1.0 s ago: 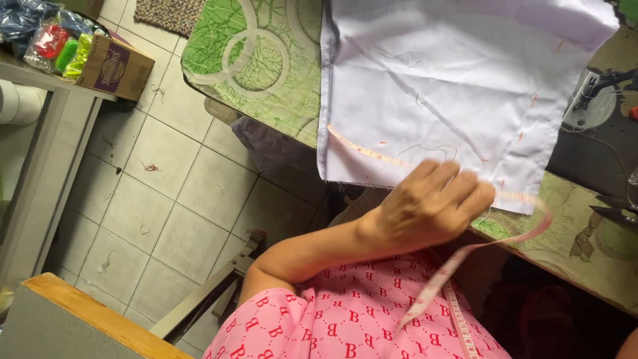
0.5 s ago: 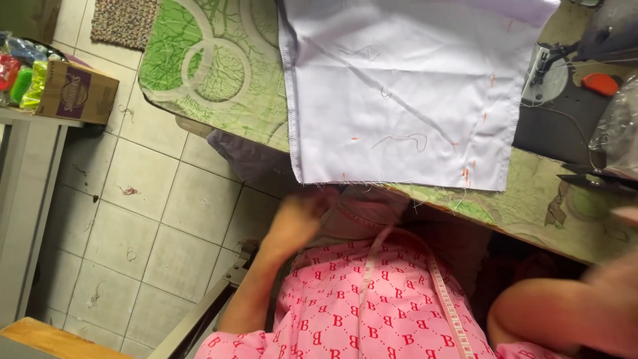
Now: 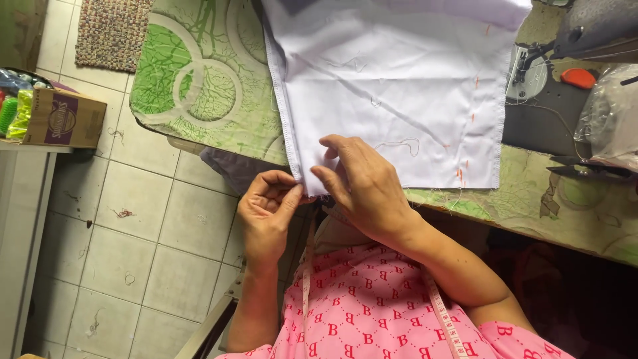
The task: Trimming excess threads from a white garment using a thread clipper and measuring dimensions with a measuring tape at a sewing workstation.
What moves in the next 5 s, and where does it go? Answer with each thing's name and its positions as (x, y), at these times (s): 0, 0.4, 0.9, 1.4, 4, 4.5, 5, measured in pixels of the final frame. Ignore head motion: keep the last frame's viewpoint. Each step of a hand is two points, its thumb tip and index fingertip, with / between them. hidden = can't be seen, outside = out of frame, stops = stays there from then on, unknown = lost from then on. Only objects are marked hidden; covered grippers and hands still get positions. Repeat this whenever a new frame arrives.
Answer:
white garment: (391, 90) (388, 96) (369, 104) (373, 106) (420, 3) outside outside
left hand: (300, 185)/(293, 178) (309, 177)/(286, 165) (302, 183)/(305, 173) (304, 186)/(296, 170) outside unknown
right hand: (316, 167)/(323, 141) (321, 167)/(324, 147) (341, 168)/(345, 153) (341, 166)/(341, 156) unknown

